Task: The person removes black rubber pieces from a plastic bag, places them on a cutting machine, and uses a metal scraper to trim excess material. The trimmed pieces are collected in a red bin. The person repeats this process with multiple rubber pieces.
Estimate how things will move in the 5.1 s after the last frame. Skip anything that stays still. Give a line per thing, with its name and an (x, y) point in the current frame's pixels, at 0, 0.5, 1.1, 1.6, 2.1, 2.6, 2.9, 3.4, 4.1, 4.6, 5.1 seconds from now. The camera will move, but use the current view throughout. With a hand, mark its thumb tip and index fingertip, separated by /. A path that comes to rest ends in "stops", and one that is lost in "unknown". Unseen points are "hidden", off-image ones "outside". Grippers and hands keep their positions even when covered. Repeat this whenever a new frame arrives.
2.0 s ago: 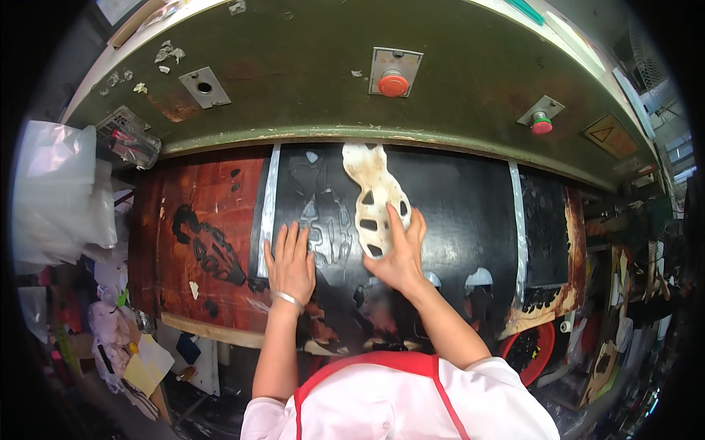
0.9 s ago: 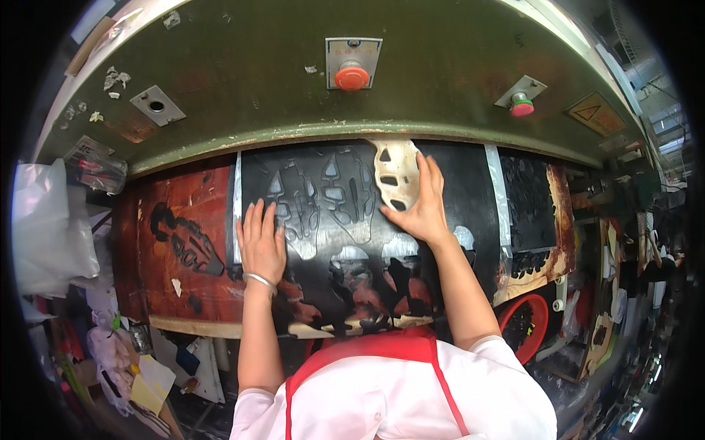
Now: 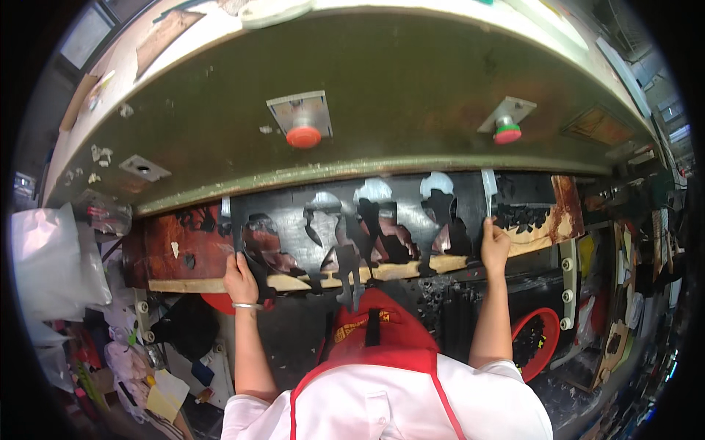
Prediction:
cream sole-shaped cutting die: (389, 194) (389, 194) (441, 228) (448, 232) (435, 198) (428, 188) (428, 188) (428, 188) (462, 268) (541, 305) (542, 318)
black rubber sheet with cutouts: (361, 220) (357, 283) (357, 283) (357, 283) (353, 251) (344, 225) (356, 216) (371, 261) (385, 324) (407, 323) (406, 321)
red-brown wooden sliding table: (352, 236) (347, 291) (347, 291) (347, 291) (353, 265) (350, 253) (355, 235) (357, 252) (368, 260) stops
white plastic cutting board: (358, 200) (362, 249) (362, 249) (362, 249) (365, 222) (348, 211) (357, 199) (369, 218) stops
black rubber sole cutout: hidden hidden hidden hidden hidden hidden hidden hidden (446, 289) (424, 295) (425, 297)
left hand: (240, 253)/(242, 258) (238, 301)/(238, 302) (279, 315)/(266, 294) (269, 316)/(258, 292) (243, 311)/(243, 308) (229, 250)/(231, 252) (230, 254)/(235, 262) (226, 304)/(246, 311) (426, 349)/(436, 338) (456, 349)/(473, 337) (442, 330)/(446, 325)
right hand: (487, 215)/(486, 221) (486, 242)/(503, 226) (438, 302)/(462, 249) (446, 305)/(483, 259) (443, 217)/(481, 182) (469, 145)/(525, 132) (469, 215)/(472, 219) (485, 292)/(502, 280) (480, 319)/(492, 277) (521, 335)/(551, 320) (439, 340)/(447, 343)

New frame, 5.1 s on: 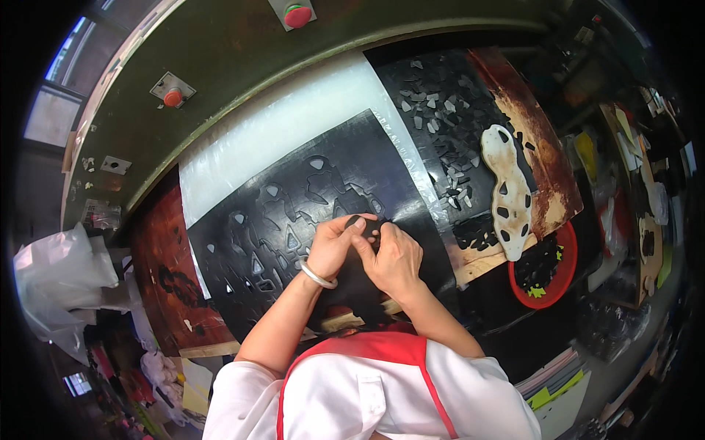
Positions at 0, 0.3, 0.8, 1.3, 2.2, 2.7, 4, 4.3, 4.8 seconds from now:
black rubber sheet with cutouts: (314, 220) (309, 237) (302, 248) (296, 265) (299, 267) (290, 270) (281, 276) (278, 278) (249, 292)
black rubber sole cutout: (347, 200) (256, 147) hidden hidden hidden hidden hidden hidden hidden
black rubber sole cutout: (289, 231) (289, 231) (289, 231) (292, 253) (127, 205) hidden hidden hidden hidden
black rubber sole cutout: (253, 258) (253, 258) (253, 258) (253, 258) (253, 258) (275, 270) hidden hidden hidden
black rubber sole cutout: (222, 280) (222, 280) (222, 280) (222, 280) (222, 280) (222, 280) (222, 280) (255, 276) (250, 284)
left hand: (361, 224)/(371, 220) (195, 137)/(210, 135) (300, 271)/(309, 259) (271, 247)/(285, 242) (96, 207)/(104, 189) (246, 281)/(258, 276) (70, 272)/(67, 243) (278, 354)/(272, 341) (208, 300)/(217, 292)
right hand: (359, 235)/(379, 242) (391, 237)/(395, 250) (361, 294)/(342, 266) (348, 287)/(359, 275) (322, 322)/(325, 310) (327, 322)/(331, 315) (281, 345)/(287, 337) (287, 340)/(290, 341) (250, 337)/(258, 331)

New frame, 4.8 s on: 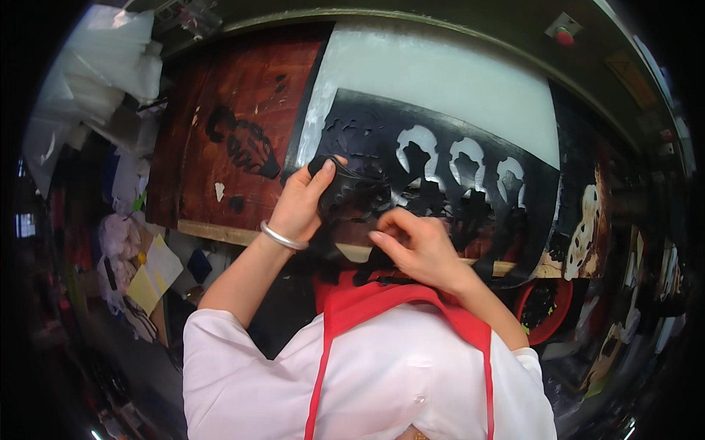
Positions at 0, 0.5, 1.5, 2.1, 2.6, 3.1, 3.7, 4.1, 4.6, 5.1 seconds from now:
black rubber sheet with cutouts: (430, 185) (442, 189) (406, 184) (430, 197) (431, 217) (431, 322) (228, 420) (215, 358) stops
black rubber sole cutout: (347, 181) (333, 141) (168, 88) hidden hidden hidden hidden hidden hidden hidden
left hand: (332, 166)/(347, 165) (297, 94)/(308, 97) (128, 50)/(137, 46) (288, 192)/(280, 175) (339, 190)/(338, 180) (469, 304)/(478, 285) outside (290, 436)/(296, 432) (426, 340)/(423, 342) (426, 326)/(422, 324)
right hand: (375, 238)/(387, 234) (400, 200)/(406, 212) (461, 243)/(456, 231) (551, 241)/(556, 244) (525, 294)/(520, 296) (408, 438)/(402, 434) (129, 430)/(131, 428) (221, 371)/(213, 374) (286, 389)/(284, 387) (323, 393)/(325, 390)

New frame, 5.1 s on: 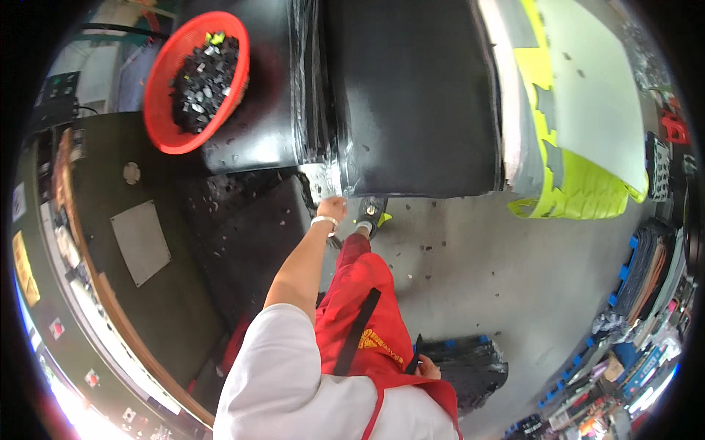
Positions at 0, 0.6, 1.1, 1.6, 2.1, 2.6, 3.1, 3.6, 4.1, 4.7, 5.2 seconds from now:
cream sole-shaped cutting die: (68, 242) (68, 242) (68, 242) (68, 242) (68, 242) (68, 242) (68, 242) (79, 226) (60, 187) (65, 159) (65, 159)
uncut black rubber sheet: (416, 99) (410, 89) (589, 176) (397, 405) (109, 413) (133, 357) (129, 336) (112, 336) stops
handful of black rubber scraps: hidden hidden hidden hidden hidden hidden hidden (80, 231) (79, 215) (92, 235) (76, 253)
left hand: (342, 202)/(344, 205) (379, 183)/(364, 195) (516, 350)/(462, 367) unknown
right hand: (412, 367)/(416, 357) (434, 354)/(436, 348) (478, 304)/(478, 292) (496, 265)/(489, 245) (142, 295)/(150, 294) (105, 286)/(112, 287) (82, 264)/(66, 251) (106, 242)/(82, 219) (75, 206)/(63, 171) (82, 234)/(77, 224) (80, 232)/(81, 231)

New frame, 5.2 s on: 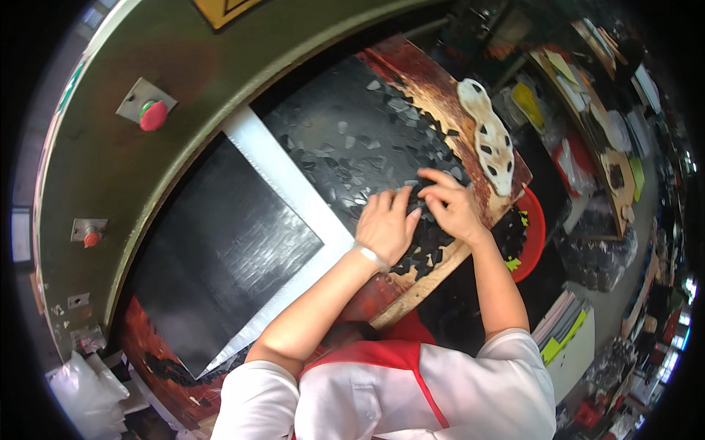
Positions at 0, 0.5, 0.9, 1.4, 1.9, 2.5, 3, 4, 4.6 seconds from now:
handful of black rubber scraps: (416, 214) (429, 216) (448, 216) (531, 232) (528, 234) hidden hidden hidden hidden
handful of black rubber scraps: hidden hidden hidden (404, 208) (429, 242) (414, 257) (397, 272) (545, 257) hidden
left hand: (414, 212)/(407, 189) (432, 239)/(419, 188) (438, 226)/(443, 201) (539, 213)/(541, 188) (444, 219)/(444, 196) (400, 213)/(375, 190) (382, 295)/(376, 256) (519, 247)/(529, 232) (357, 359)/(364, 348)
right hand: (428, 201)/(425, 196) (428, 207)/(438, 184) (447, 213)/(442, 197) (547, 228)/(540, 224) (503, 213)/(503, 205) (425, 230)/(431, 207) (402, 243)/(429, 210) (558, 244)/(554, 241) (438, 230)/(440, 221)

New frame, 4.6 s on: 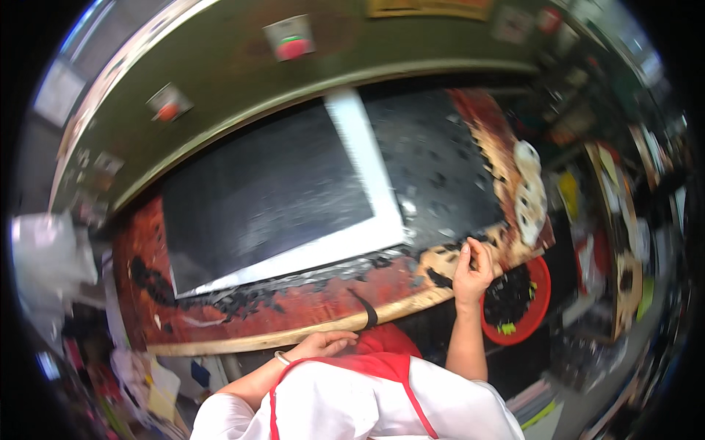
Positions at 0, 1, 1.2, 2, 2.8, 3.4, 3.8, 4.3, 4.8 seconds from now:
cream sole-shaped cutting die: (529, 192) (529, 192) (529, 192) (527, 179) (496, 204) (211, 216) (202, 209) (198, 169) (198, 169)
uncut black rubber sheet: (264, 198) (273, 194) (285, 189) (293, 180) stops
red-brown wooden sliding table: (336, 225) (336, 225) (336, 225) (336, 225) (336, 225) (336, 225) (336, 225) (285, 227) (268, 213)
left hand: (343, 345)/(354, 339) (209, 258)/(196, 236) (208, 258)/(198, 236) (200, 253)/(189, 236) (207, 258)/(208, 241) (208, 258)/(191, 245) (205, 244)/(193, 229) (212, 242)/(211, 235) (212, 226)/(212, 227)
right hand: (464, 249)/(469, 241) (293, 292)/(293, 253) (325, 283)/(329, 248) (504, 211)/(532, 190) (494, 238)/(484, 223) (235, 258)/(225, 226) (232, 281)/(223, 255) (331, 45)/(382, 27) (276, 212)/(280, 188)

